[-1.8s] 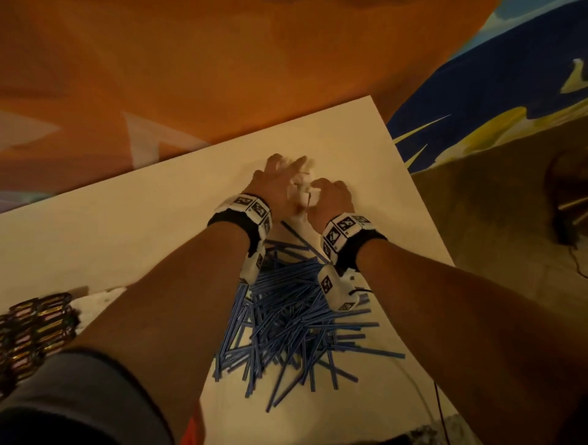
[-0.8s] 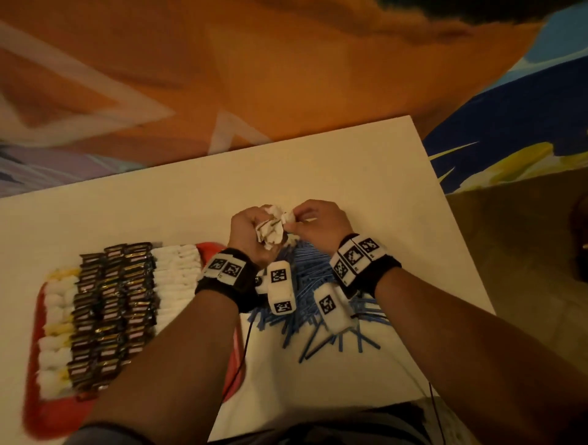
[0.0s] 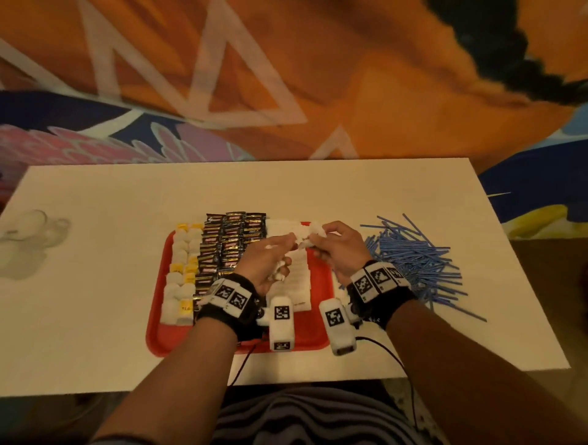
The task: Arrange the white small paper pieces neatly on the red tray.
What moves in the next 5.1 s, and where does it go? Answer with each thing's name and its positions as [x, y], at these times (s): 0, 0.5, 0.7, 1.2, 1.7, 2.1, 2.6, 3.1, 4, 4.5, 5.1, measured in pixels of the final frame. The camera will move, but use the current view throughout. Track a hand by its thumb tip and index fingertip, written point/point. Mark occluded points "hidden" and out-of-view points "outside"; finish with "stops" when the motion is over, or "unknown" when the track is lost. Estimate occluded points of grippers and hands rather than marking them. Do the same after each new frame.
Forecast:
bunch of white paper packets: [278, 264] [248, 277] [251, 280] [251, 285] [239, 305] [228, 314] [227, 316] [244, 294] [265, 268] [269, 266] [261, 270]
white paper packet: [306, 238] [270, 254] [267, 262] [267, 275] [282, 305] [276, 311] [275, 311] [274, 311] hidden hidden hidden
left hand: [292, 238]/[294, 241] [262, 249]/[261, 247] [263, 253]/[263, 252] [257, 253]/[263, 263] [242, 271]/[248, 284] [231, 280]/[236, 294] [230, 282]/[235, 295] [242, 263]/[255, 277] [282, 241]/[280, 245] [286, 247]/[280, 250] [273, 235]/[274, 241]
right hand: [310, 237]/[320, 234] [285, 247]/[286, 242] [271, 256]/[276, 251] [275, 276]/[282, 278] [285, 302]/[296, 292] [279, 307]/[289, 304] [281, 310]/[284, 303] [275, 283]/[279, 282] [294, 237]/[295, 239] [297, 231]/[296, 234] [291, 236]/[292, 245]

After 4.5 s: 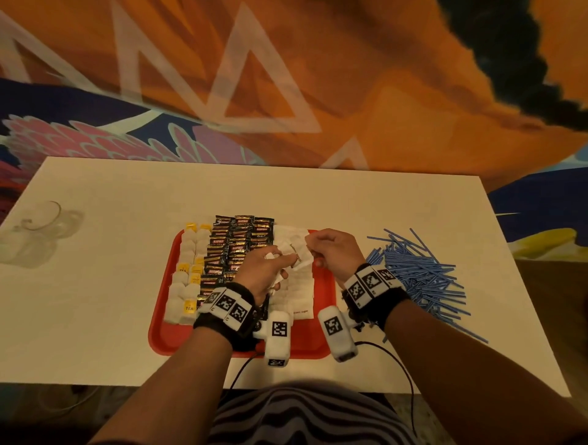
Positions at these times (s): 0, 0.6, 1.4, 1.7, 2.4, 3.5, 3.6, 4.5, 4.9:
bunch of white paper packets: [277, 273] [269, 277] [267, 305] [262, 319] [255, 324] [270, 296] [267, 295] stops
white paper packet: [300, 250] [293, 261] [288, 293] [297, 317] stops
white paper packet: hidden hidden hidden hidden hidden [271, 279] [272, 279] [280, 255] [279, 259]
left hand: [295, 256]/[289, 259] [283, 243]/[283, 249] [277, 277]/[276, 283] [272, 294]/[272, 301] [261, 296]/[263, 303] [257, 249]/[273, 271] [262, 247]/[275, 266] [274, 261]/[274, 259] [276, 264]/[274, 267]
right hand: [306, 241]/[306, 243] [301, 245]/[301, 254] [292, 291]/[300, 289] [300, 314]/[307, 311] [302, 315]/[312, 313] [266, 280]/[272, 279] [271, 273]/[275, 272] [279, 261]/[288, 253] [279, 254]/[285, 252]

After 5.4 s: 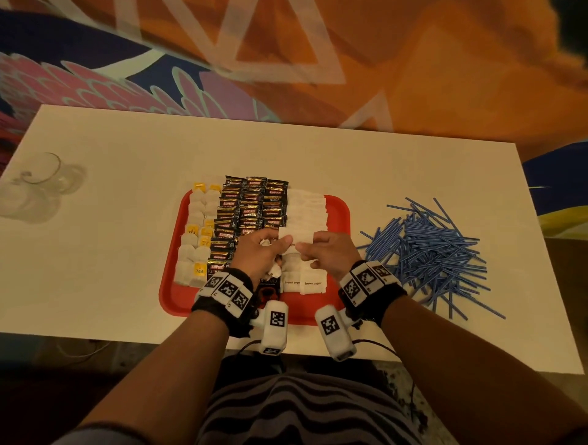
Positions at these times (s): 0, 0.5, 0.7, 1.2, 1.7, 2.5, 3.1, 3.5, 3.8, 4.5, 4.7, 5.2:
bunch of white paper packets: [275, 269] [255, 290] [245, 299] [242, 307] [244, 304] [280, 261] [282, 247] [285, 243] [287, 241] hidden hidden hidden
white paper packet: [296, 239] [298, 286] [302, 291] [292, 293] [293, 293] hidden hidden hidden hidden hidden hidden hidden
white paper packet: hidden hidden hidden hidden hidden hidden [304, 226] [310, 222] [315, 219] [315, 226] [318, 234] [309, 268]
left hand: [290, 234]/[286, 239] [261, 252]/[260, 262] [252, 261]/[251, 270] [250, 269]/[250, 278] [250, 267]/[250, 277] [267, 217]/[282, 240] [295, 204]/[299, 224] [303, 214]/[301, 217] [303, 212]/[299, 214] [302, 215]/[300, 218] [304, 223]/[300, 228] [286, 246]/[286, 254]
right hand: [295, 244]/[301, 246] [303, 283]/[312, 283] [308, 289]/[318, 281] [297, 290]/[309, 289] [304, 293]/[298, 284] [272, 275]/[274, 254] [303, 221]/[308, 214] [304, 223]/[306, 212] [316, 219]/[322, 209] [316, 214]/[314, 218] [322, 211]/[315, 221] [317, 267]/[319, 267]

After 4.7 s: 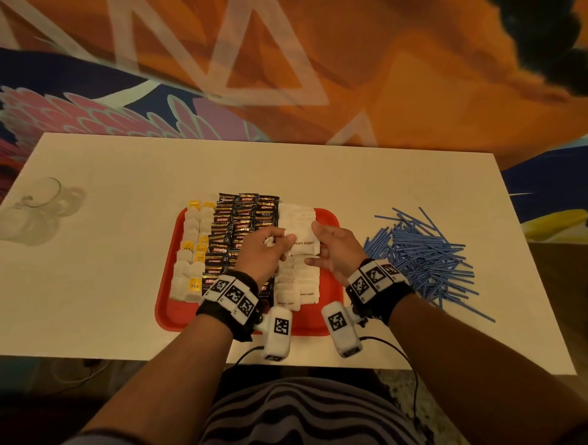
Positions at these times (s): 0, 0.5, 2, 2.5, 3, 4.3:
bunch of white paper packets: hidden hidden [254, 291] [272, 270] hidden hidden
white paper packet: [304, 244] [299, 278] [303, 304] stops
white paper packet: hidden hidden hidden [281, 259] [286, 228] [288, 246]
left hand: [293, 234]/[289, 239] [277, 258]/[278, 266] [241, 253]/[267, 272] [277, 221]/[291, 241] [277, 220]/[281, 221] [275, 233]/[278, 238]
right hand: [309, 223]/[303, 233] [307, 278]/[310, 277] [297, 287]/[298, 279] [281, 251]/[284, 253] [285, 233]/[296, 225] [289, 251]/[300, 244]

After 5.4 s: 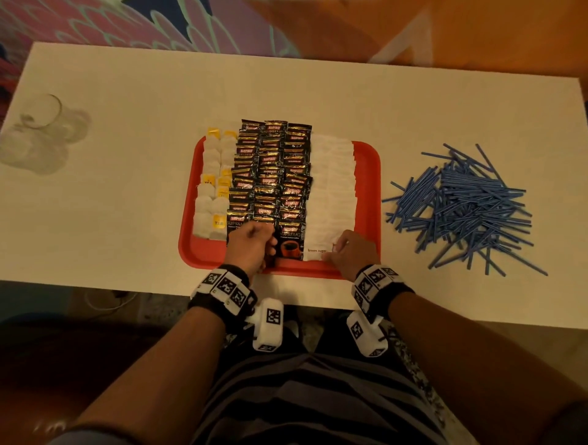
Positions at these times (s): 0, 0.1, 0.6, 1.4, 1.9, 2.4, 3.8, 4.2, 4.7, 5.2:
white paper packet: hidden hidden hidden [354, 178] [358, 173] [353, 184] [337, 256] [341, 257] [339, 256] [345, 256]
left hand: [268, 224]/[272, 230] [268, 222]/[272, 228] [273, 223]/[283, 216] [340, 178]/[343, 178] [335, 173]/[339, 172] [335, 176]/[337, 175] [321, 250]/[324, 243] [322, 253]/[326, 244] [318, 251]/[324, 245] [358, 219]/[360, 214]
right hand: [322, 253]/[338, 251] [325, 248]/[340, 248] [325, 243]/[322, 234] [347, 179]/[353, 168] [362, 163]/[360, 165] [352, 180]/[356, 174] [343, 249]/[351, 248] [352, 252]/[357, 249] [342, 253]/[334, 248] [389, 239]/[389, 240]

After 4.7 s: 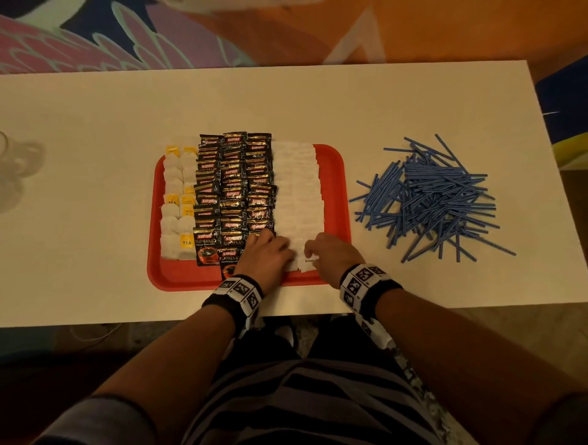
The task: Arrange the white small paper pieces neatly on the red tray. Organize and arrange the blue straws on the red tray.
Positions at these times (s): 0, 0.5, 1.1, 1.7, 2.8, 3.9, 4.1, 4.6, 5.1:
bunch of blue straws: [382, 190] [382, 190] [397, 181] [399, 192] [400, 177] [415, 154] [418, 154] [388, 97] [419, 84]
left hand: [289, 260]/[295, 252] [324, 223]/[326, 217] [419, 228]/[403, 182] [401, 194]/[384, 175] [404, 182]/[412, 179] [440, 130]/[419, 155] [454, 127]/[433, 147] [411, 42]/[403, 76] [458, 45]/[439, 84]
right hand: [314, 258]/[306, 254] [356, 239]/[356, 240] [459, 224]/[459, 227] [457, 208]/[458, 211] [464, 144]/[463, 121] [478, 37]/[487, 51] [440, 43]/[430, 71] [426, 146]/[407, 150] [413, 175]/[391, 165]

